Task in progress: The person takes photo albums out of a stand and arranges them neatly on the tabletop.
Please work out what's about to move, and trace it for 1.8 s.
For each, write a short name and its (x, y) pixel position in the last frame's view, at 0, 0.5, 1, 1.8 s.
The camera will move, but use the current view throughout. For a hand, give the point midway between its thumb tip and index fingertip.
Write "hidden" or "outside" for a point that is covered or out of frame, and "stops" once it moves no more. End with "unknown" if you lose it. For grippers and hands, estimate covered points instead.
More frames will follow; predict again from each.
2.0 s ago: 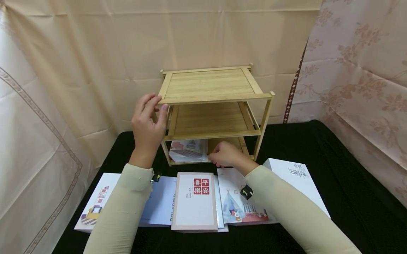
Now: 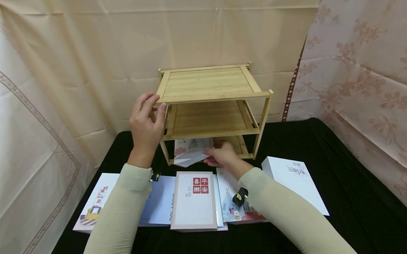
white photo album with pastel tower illustration: (193, 150) (200, 152) (209, 152) (229, 163)
right hand: (209, 147) (216, 151) (228, 152) (251, 165)

